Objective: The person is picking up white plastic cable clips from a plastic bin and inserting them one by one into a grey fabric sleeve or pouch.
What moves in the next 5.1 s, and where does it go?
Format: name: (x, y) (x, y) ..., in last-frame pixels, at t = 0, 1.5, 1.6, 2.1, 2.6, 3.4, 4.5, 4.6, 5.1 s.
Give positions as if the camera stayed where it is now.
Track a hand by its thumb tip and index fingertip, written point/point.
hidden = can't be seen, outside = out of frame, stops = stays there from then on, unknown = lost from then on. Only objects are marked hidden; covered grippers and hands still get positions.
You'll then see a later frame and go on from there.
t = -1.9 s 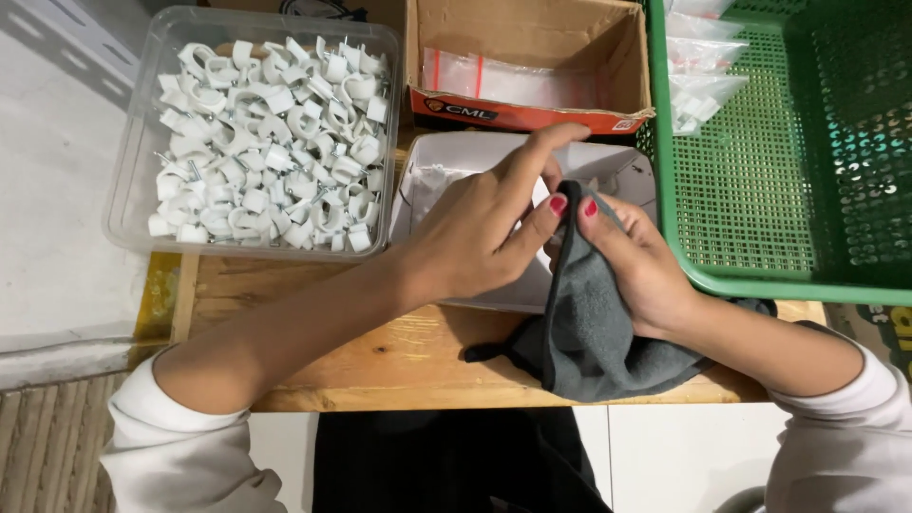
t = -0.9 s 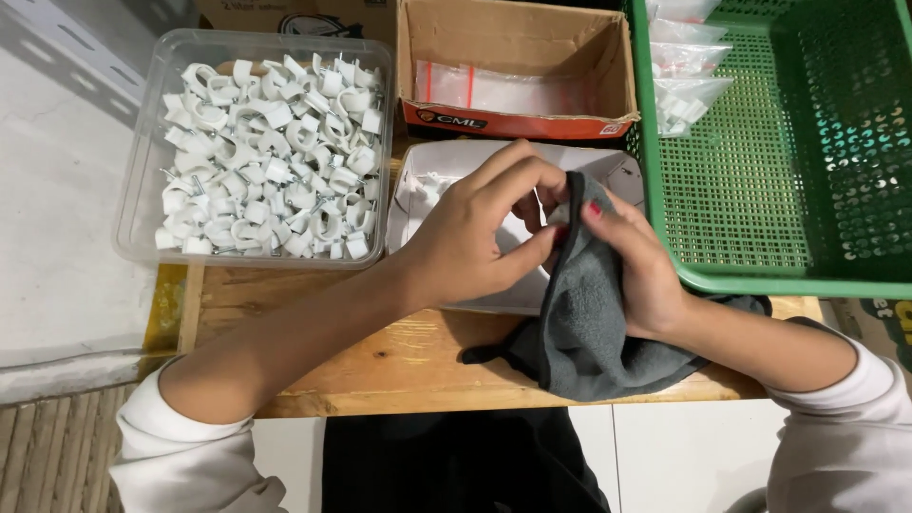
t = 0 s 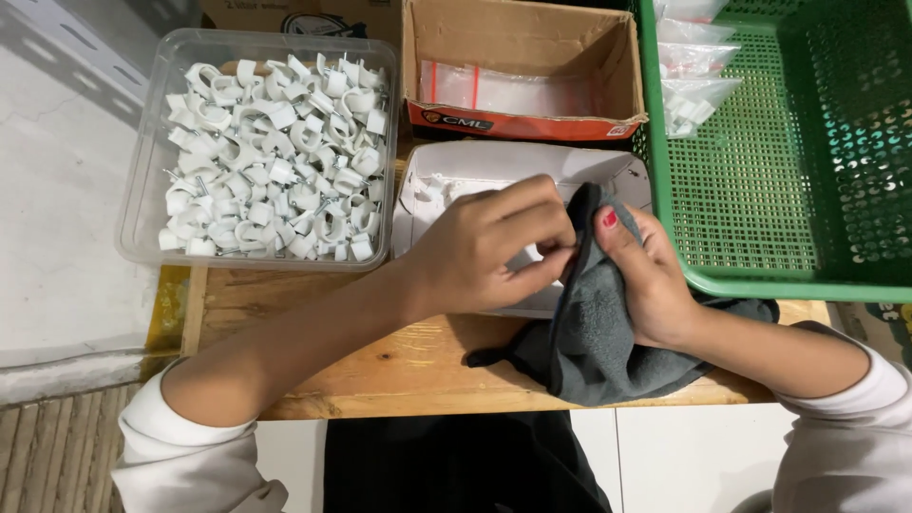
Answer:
grey cloth with blue lining: (594, 316) (594, 314) (595, 318) (594, 333) (594, 345) (594, 340) (596, 327) (595, 324) (595, 316)
white plastic cable clip: hidden (569, 219) hidden hidden hidden (553, 272) (554, 261) (554, 260) (560, 221)
left hand: (571, 247)/(562, 245) (552, 228)/(577, 207) (560, 246)/(578, 221) (565, 254)/(587, 244) (547, 240)/(570, 248) (542, 241)/(571, 232) (561, 281)/(582, 211) (549, 273)/(579, 204) (531, 244)/(539, 222)
right hand: (604, 218)/(601, 249) (593, 240)/(588, 226) (597, 233)/(591, 233) (597, 255)/(589, 246) (577, 274)/(560, 267) (570, 265)/(555, 252) (587, 243)/(584, 271) (584, 246)/(573, 268) (586, 236)/(563, 218)

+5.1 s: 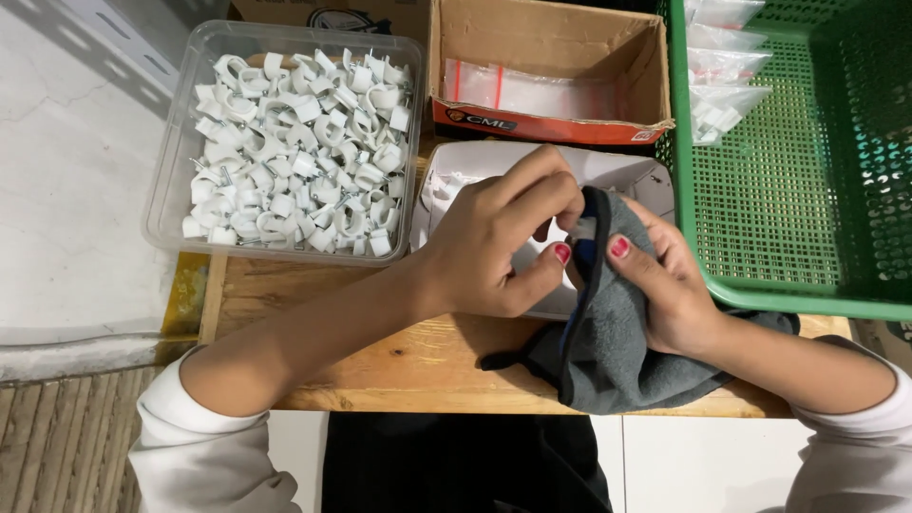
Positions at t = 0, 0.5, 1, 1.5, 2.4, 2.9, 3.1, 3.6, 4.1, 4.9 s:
grey cloth with blue lining: (614, 325) (617, 323) (610, 323) (618, 317) (615, 321) (612, 319) (616, 322) (612, 330) (626, 311) (622, 312)
white plastic cable clip: (583, 228) (586, 248) (580, 226) (589, 218) (580, 222) (581, 222) (587, 237) (580, 252) (570, 227) (566, 223)
left hand: (554, 250)/(563, 229) (581, 257)/(595, 227) (568, 235)/(593, 208) (570, 238)/(582, 208) (568, 235)/(571, 215) (571, 239)/(578, 216) (573, 246)/(576, 227) (567, 262)/(572, 240) (563, 246)/(570, 229) (559, 234)/(565, 231)
right hand: (609, 244)/(585, 225) (623, 233)/(599, 236) (607, 243)/(589, 221) (620, 217)/(598, 221) (606, 232)/(587, 226) (616, 225)/(593, 229) (623, 214)/(598, 245) (611, 237)/(606, 262) (640, 180)/(615, 214) (629, 185)/(602, 226)

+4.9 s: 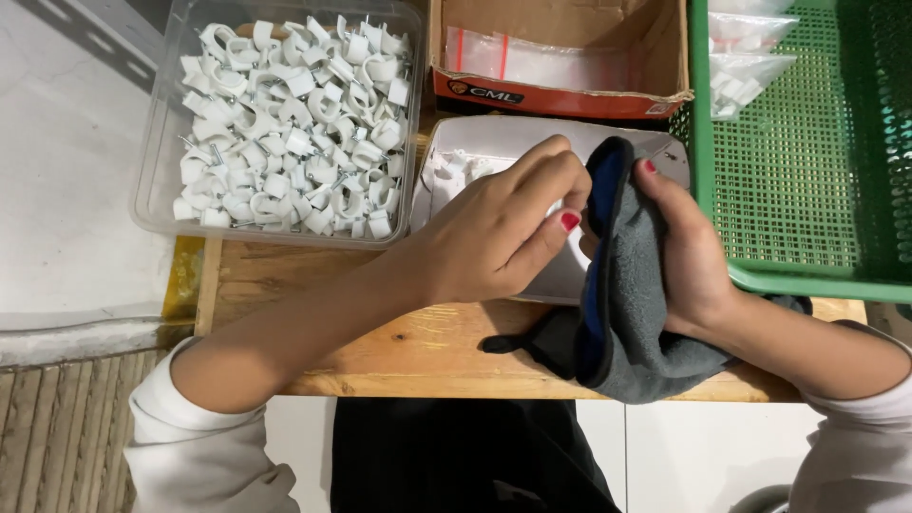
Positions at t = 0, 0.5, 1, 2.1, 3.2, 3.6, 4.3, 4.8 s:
grey cloth with blue lining: (631, 296) (628, 295) (623, 299) (621, 309) (621, 316) (621, 315) (619, 309) (623, 300)
white plastic cable clip: (575, 202) (573, 199) (578, 197) (595, 213) (599, 221) (604, 234) (589, 219) (586, 205)
left hand: (567, 214)/(573, 210) (572, 212)/(601, 168) (571, 203)/(591, 175) (599, 239)/(603, 200) (598, 224)/(617, 204) (600, 231)/(621, 220) (589, 223)/(606, 205) (583, 211)/(603, 194)
right hand: (641, 161)/(611, 205) (621, 177)/(604, 193) (610, 207)/(610, 194) (596, 218)/(595, 214) (604, 235)/(572, 204) (612, 212)/(580, 204) (609, 226)/(614, 227) (644, 213)/(624, 201)

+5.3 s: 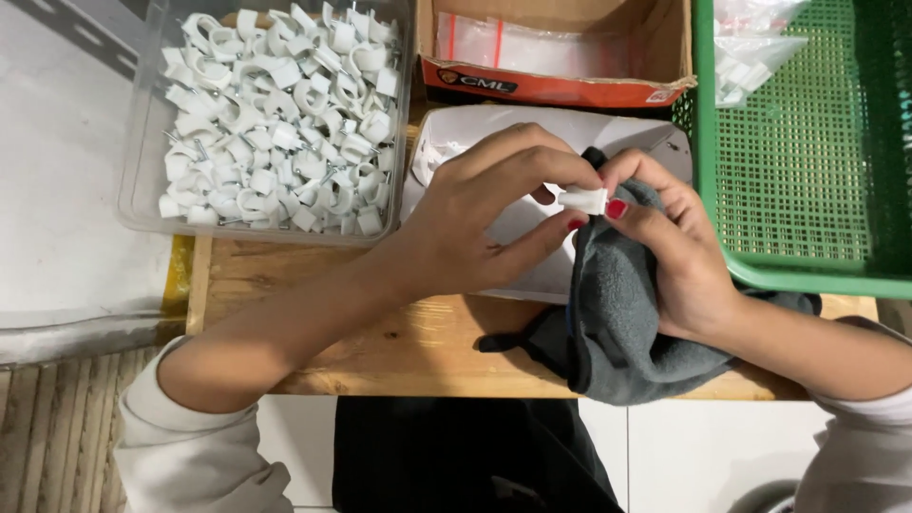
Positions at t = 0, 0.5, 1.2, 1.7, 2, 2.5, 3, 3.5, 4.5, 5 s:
white plastic cable clip: (584, 201) (577, 187) (580, 194) (579, 197) (585, 204) (584, 200) (562, 155) (582, 190) (591, 201) (614, 211)
left hand: (583, 215)/(599, 188) (576, 208)/(596, 179) (578, 204)/(593, 179) (577, 208)/(588, 187) (580, 214)/(593, 189) (576, 207)/(594, 188) (560, 167)/(564, 138) (582, 205)/(598, 176) (585, 218)/(572, 191) (593, 242)/(589, 209)
right hand: (608, 208)/(609, 201) (606, 203)/(608, 200) (600, 196)/(601, 199) (612, 186)/(603, 195) (656, 182)/(611, 190) (670, 173)/(610, 172) (700, 182)/(643, 139) (623, 182)/(619, 153) (588, 201)/(571, 145) (598, 194)/(589, 203)

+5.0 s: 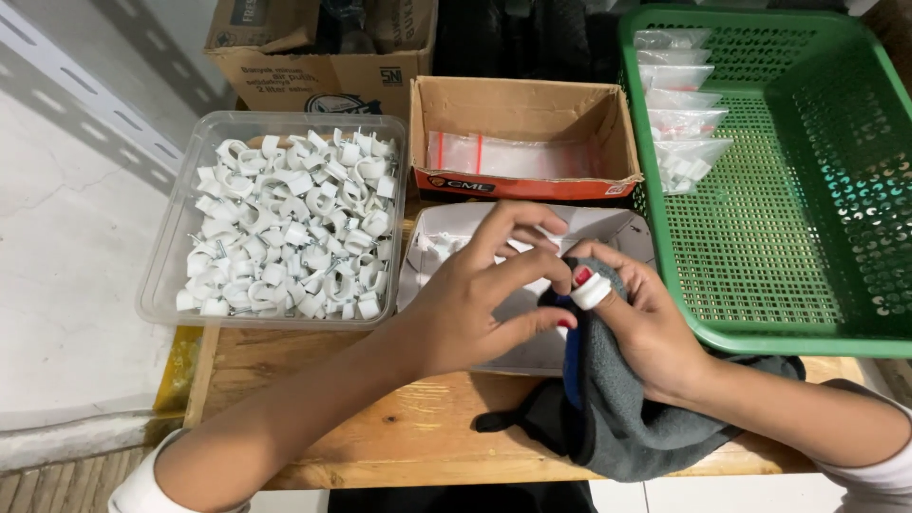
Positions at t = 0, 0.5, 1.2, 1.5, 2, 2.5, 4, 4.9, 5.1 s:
white plastic cable clip: (590, 291) (570, 297) (560, 291) (562, 287) (573, 298) (575, 298) (571, 294) (571, 292) (581, 306)
left hand: (572, 319)/(565, 290) (572, 334)/(569, 257) (545, 295)/(577, 253) (547, 289)/(578, 244) (560, 309)/(583, 262) (558, 310)/(585, 252) (557, 303)/(591, 263) (525, 313)/(552, 204) (492, 291)/(517, 175)
right hand: (574, 277)/(567, 284) (569, 296)/(541, 269) (556, 299)/(540, 253) (558, 290)/(544, 245) (564, 287)/(544, 270) (569, 292)/(544, 276) (564, 288)/(538, 271) (562, 290)/(541, 286) (559, 293)/(540, 313)

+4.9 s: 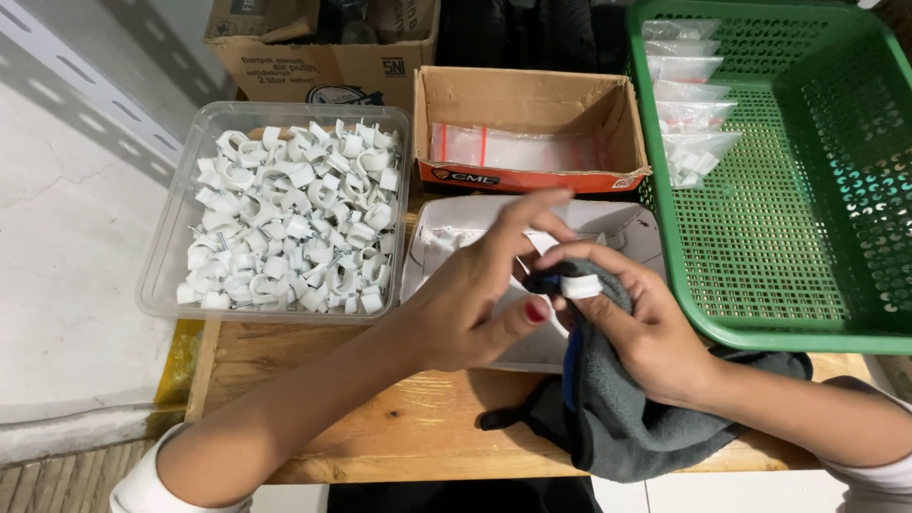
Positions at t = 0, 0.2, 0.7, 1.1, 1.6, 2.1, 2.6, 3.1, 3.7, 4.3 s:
grey cloth with blue lining: (610, 388) (609, 387) (621, 390) (617, 388) (614, 394) (615, 391) (616, 390) (621, 374) (619, 365) (618, 366)
white plastic cable clip: (580, 286) (590, 301) (619, 296) (595, 293) (590, 309) (580, 302) (578, 301) (573, 303) (564, 280) (566, 288)
left hand: (537, 307)/(563, 197) (504, 284)/(528, 166) (517, 323)/(562, 208) (544, 298)/(575, 256) (595, 345)/(623, 274) (582, 316)/(605, 286) (586, 323)/(602, 282) (586, 316)/(603, 293) (570, 292)/(598, 261) (577, 322)/(581, 237)
right hand: (571, 285)/(549, 280) (568, 288)/(548, 307) (594, 271)/(579, 306) (578, 278)/(565, 272) (574, 282)/(549, 267) (572, 291)/(562, 289) (575, 277)/(552, 267) (590, 244)/(577, 269) (599, 235)/(586, 264) (597, 236)/(573, 258)

